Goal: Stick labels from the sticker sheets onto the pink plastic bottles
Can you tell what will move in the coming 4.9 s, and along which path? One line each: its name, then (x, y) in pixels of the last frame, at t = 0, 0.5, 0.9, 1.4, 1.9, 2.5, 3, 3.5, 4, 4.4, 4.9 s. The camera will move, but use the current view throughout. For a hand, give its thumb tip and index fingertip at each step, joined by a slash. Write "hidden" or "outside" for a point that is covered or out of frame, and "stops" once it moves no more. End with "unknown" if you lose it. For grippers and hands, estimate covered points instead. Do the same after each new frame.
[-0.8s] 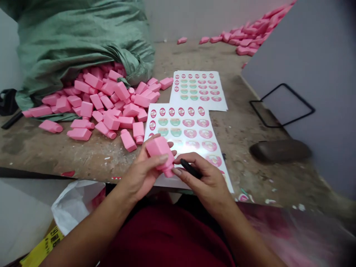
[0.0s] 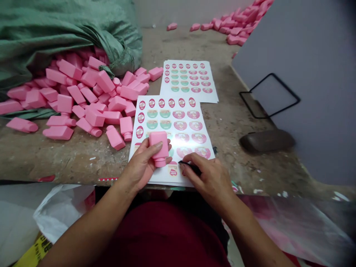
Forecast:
pink plastic bottle: (159, 148) (161, 149) (160, 149) (161, 150) (161, 150) (161, 151) (161, 150) (161, 150) (165, 156) (171, 163) (171, 166)
black pen-shaped knife: (191, 167) (188, 166) (191, 167) (190, 166) (192, 166) (188, 165) (190, 165) (188, 165) (194, 162) (199, 159) (207, 154)
left hand: (163, 142)/(161, 137) (164, 144)/(162, 138) (163, 144)/(162, 139) (163, 145)/(163, 138) (163, 145)/(163, 139) (164, 145)/(163, 139) (163, 145)/(163, 138) (163, 144)/(163, 137) (168, 146)/(168, 141) (161, 142)/(172, 143) (182, 164)/(174, 148)
right hand: (184, 163)/(183, 164) (182, 163)/(183, 166) (183, 163)/(184, 165) (182, 162)/(184, 165) (183, 164)/(184, 166) (181, 162)/(183, 166) (182, 162)/(184, 164) (178, 161)/(182, 164) (184, 153)/(187, 158) (180, 152)/(185, 159) (187, 148)/(188, 151)

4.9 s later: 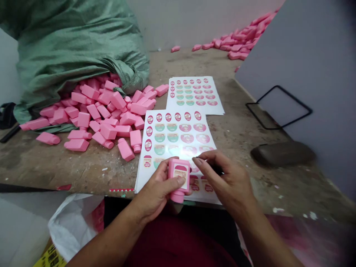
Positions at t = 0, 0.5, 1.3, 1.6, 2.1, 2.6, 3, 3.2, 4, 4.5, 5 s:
pink plastic bottle: (179, 179) (96, 219) hidden hidden hidden hidden hidden hidden hidden hidden hidden
pink plastic bottle: (125, 149) (125, 149) (148, 154) (186, 162) (183, 162) (179, 159) (187, 168) (191, 173) (183, 180) (141, 193) (156, 189)
black pen-shaped knife: (214, 168) (196, 170) (215, 183) (213, 182) (213, 182) (209, 180) (212, 178) (213, 177) (219, 172) (181, 183) (184, 185)
pink and cream label: (180, 177) (98, 226) hidden hidden hidden hidden hidden hidden hidden hidden hidden
pink and cream label: (195, 184) (195, 184) (195, 184) (195, 184) (195, 184) (195, 184) (199, 179) (192, 176) (182, 176) (142, 187) (159, 187)
left hand: (189, 178)/(181, 161) (103, 232)/(114, 199) (154, 156)/(148, 146) (190, 158)/(188, 153) (186, 158)/(186, 153) (179, 150)/(182, 150) (186, 153)/(188, 152) (183, 153)/(190, 154) (195, 180)/(184, 165) (137, 176)/(143, 169) (156, 176)/(159, 167)
right hand: (194, 161)/(195, 164) (180, 171)/(184, 165) (207, 179)/(204, 180) (206, 177)/(204, 181) (204, 177)/(204, 182) (200, 175)/(206, 182) (208, 168)/(209, 173) (202, 167)/(204, 173) (201, 164)/(201, 169) (177, 181)/(173, 179) (174, 180)/(171, 180)

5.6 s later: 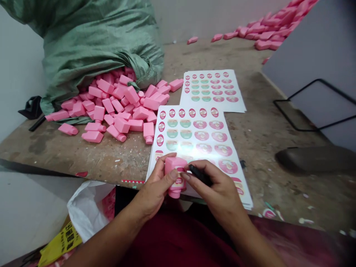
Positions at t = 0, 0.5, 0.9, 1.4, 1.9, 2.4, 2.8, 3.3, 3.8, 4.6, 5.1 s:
pink plastic bottle: (176, 177) (177, 182) (178, 185) (178, 186) (180, 183) (180, 182) (180, 182) (179, 181) (180, 180) (174, 187) (106, 209)
black pen-shaped knife: (199, 175) (208, 175) (204, 179) (213, 173) (212, 176) (205, 174) (204, 174) (204, 172) (204, 171) (190, 171) (219, 169)
pink and cream label: (179, 178) (180, 180) (182, 184) (183, 186) (189, 183) (184, 181) (184, 181) (183, 180) (185, 178) (175, 184) (109, 208)
left hand: (179, 167)/(176, 155) (176, 168)/(172, 161) (179, 174)/(174, 163) (175, 177)/(172, 163) (176, 169)/(176, 159) (171, 164)/(176, 154) (171, 164)/(176, 156) (173, 164)/(175, 158) (174, 164)/(175, 158) (189, 192)/(173, 167) (116, 200)/(117, 192)
right hand: (184, 174)/(185, 173) (190, 172)/(191, 166) (187, 173)/(189, 177) (198, 171)/(205, 178) (189, 177)/(193, 170) (188, 172)/(192, 153) (187, 171)/(192, 153) (186, 171)/(191, 154) (186, 170)/(190, 153) (174, 172)/(178, 166) (199, 167)/(204, 166)

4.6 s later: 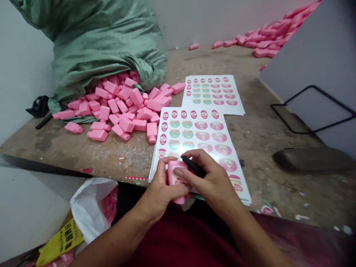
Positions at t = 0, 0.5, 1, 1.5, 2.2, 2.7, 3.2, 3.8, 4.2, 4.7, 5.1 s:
pink plastic bottle: (177, 181) (112, 203) hidden hidden hidden hidden hidden hidden hidden hidden hidden
pink plastic bottle: (152, 131) (152, 131) (153, 132) (169, 141) (207, 163) (214, 166) (213, 167) (213, 167) (203, 160) (203, 160) (207, 162)
black pen-shaped knife: (193, 166) (220, 165) (245, 168) (270, 171) (248, 185) (242, 184) (242, 185) (241, 184) (240, 184) (236, 191) (288, 187)
pink and cream label: (179, 178) (114, 202) hidden hidden hidden hidden hidden hidden hidden hidden hidden
pink and cream label: hidden hidden (223, 182) (223, 182) (223, 182) (223, 182) (223, 182) (223, 182) (223, 182) (223, 182) (250, 183)
left hand: (192, 185)/(177, 163) (122, 194)/(122, 187) (149, 138)/(158, 132) (149, 135)/(148, 133) (212, 159)/(211, 151) (219, 162)/(217, 154) (220, 164)/(217, 156) (221, 164)/(217, 157) (205, 152)/(205, 149) (205, 153)/(204, 148) (212, 156)/(207, 151)
right hand: (178, 167)/(182, 162) (202, 163)/(206, 164) unknown

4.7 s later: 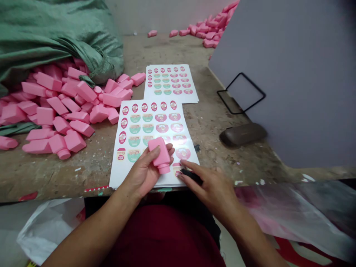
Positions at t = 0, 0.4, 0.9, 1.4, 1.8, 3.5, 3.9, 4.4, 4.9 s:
pink plastic bottle: (160, 154) (162, 156) (166, 168) (165, 166) (163, 170) hidden hidden hidden hidden
pink plastic bottle: (59, 146) (59, 146) (59, 146) (59, 146) (59, 146) hidden (166, 150) (186, 142) (185, 144)
black pen-shaped knife: (191, 176) (222, 165) (191, 159) (185, 158) (188, 153) (209, 158) (211, 162) (209, 168) (208, 168)
pink and cream label: (177, 171) (198, 168) (171, 169) (167, 166) (164, 167) hidden hidden hidden hidden
left hand: (161, 147)/(162, 141) (166, 149)/(164, 144) (155, 147)/(166, 145) (155, 148)/(164, 145) (170, 167)/(164, 153) unknown
right hand: (183, 174)/(179, 164) (201, 165)/(203, 164) (174, 159)/(181, 153) (171, 158)/(175, 154) (176, 151)/(177, 149) (198, 158)/(198, 159) (202, 162)/(199, 160) (203, 164)/(199, 166) (203, 163)/(200, 167)

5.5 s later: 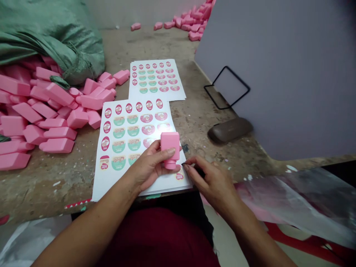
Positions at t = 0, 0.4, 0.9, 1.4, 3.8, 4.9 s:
pink plastic bottle: (170, 149) (169, 147) (163, 144) (162, 146) outside hidden
black pen-shaped knife: (196, 170) (197, 170) (197, 179) (191, 167) (150, 161) (133, 158)
white sticker sheet: (140, 144) (140, 144) (140, 144) (140, 144) (140, 144) (148, 142)
pink and cream label: (179, 174) (179, 174) (179, 174) (178, 174) (39, 263) hidden
left hand: (176, 150)/(174, 143) (174, 148)/(174, 141) (167, 144)/(169, 140) (167, 144)/(168, 140) (46, 263)/(51, 218) (124, 178)/(118, 147)
right hand: (187, 166)/(185, 168) (189, 166)/(185, 165) (191, 174)/(177, 167) (180, 169)/(181, 170) (136, 163)/(142, 156) (127, 157)/(129, 157)

